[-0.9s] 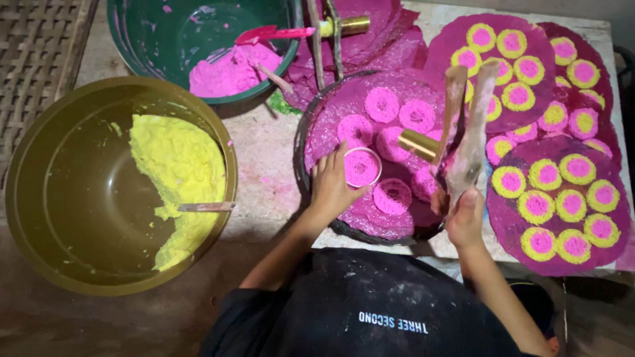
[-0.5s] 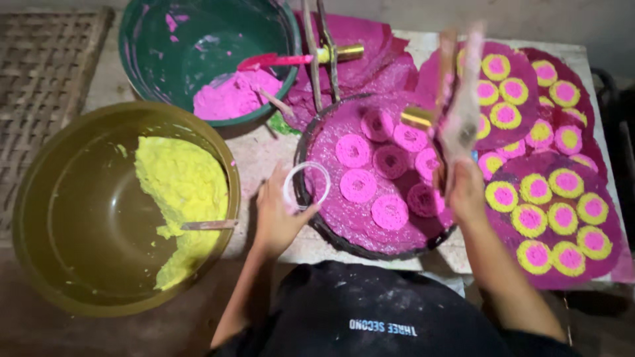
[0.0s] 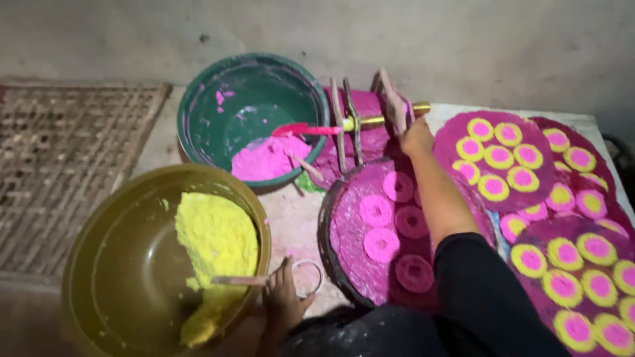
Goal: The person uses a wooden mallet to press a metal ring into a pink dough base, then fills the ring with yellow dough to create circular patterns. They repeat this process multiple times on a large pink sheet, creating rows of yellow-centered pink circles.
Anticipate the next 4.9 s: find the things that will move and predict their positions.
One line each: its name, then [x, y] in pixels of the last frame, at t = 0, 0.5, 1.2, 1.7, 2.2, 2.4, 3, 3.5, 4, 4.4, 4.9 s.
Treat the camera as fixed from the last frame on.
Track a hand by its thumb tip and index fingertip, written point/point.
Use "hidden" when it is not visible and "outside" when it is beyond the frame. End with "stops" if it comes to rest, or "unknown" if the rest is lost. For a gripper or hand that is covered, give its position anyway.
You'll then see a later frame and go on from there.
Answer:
wooden press with brass nozzle, pink-stained: [396, 109] [396, 110] [397, 119] [398, 126] stops
wooden press with brass nozzle, yellow-stained: [346, 124] [346, 124] [393, 80] [406, 242] [392, 228] [397, 224] [436, 250] [436, 247] [467, 245] [454, 231] [425, 208]
left hand: [314, 297]/[289, 256] [308, 285]/[298, 255] [307, 269]/[305, 248] [323, 169]/[368, 166] [330, 174]/[352, 183] [330, 173]/[351, 182] [379, 192]/[392, 201] [386, 178]/[398, 189] [417, 183]/[426, 194] [407, 166]/[418, 176] [376, 154]/[386, 166]
right hand: [400, 130]/[421, 118] [376, 129]/[396, 110] [396, 120]/[389, 111] [444, 256]/[441, 294] [423, 239]/[430, 266] [418, 238]/[426, 262] [468, 268]/[470, 283] [473, 264]/[469, 297] [493, 263]/[496, 283] [486, 248]/[486, 270] [449, 221]/[455, 234]

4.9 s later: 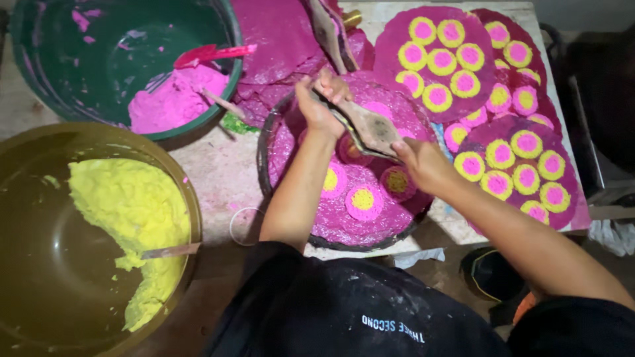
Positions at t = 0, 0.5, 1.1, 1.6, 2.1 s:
wooden press with brass nozzle, yellow-stained: [371, 132] [343, 119] [332, 120] [348, 111] [425, 133]
left hand: [309, 78]/[323, 90] [269, 61]/[288, 73] [260, 70]/[281, 76] [295, 116]/[302, 112] [309, 139]/[311, 127]
right hand: [397, 141]/[403, 153] [367, 135]/[369, 141] [362, 130]/[370, 142] [374, 129]/[379, 143] [446, 165]/[416, 179]

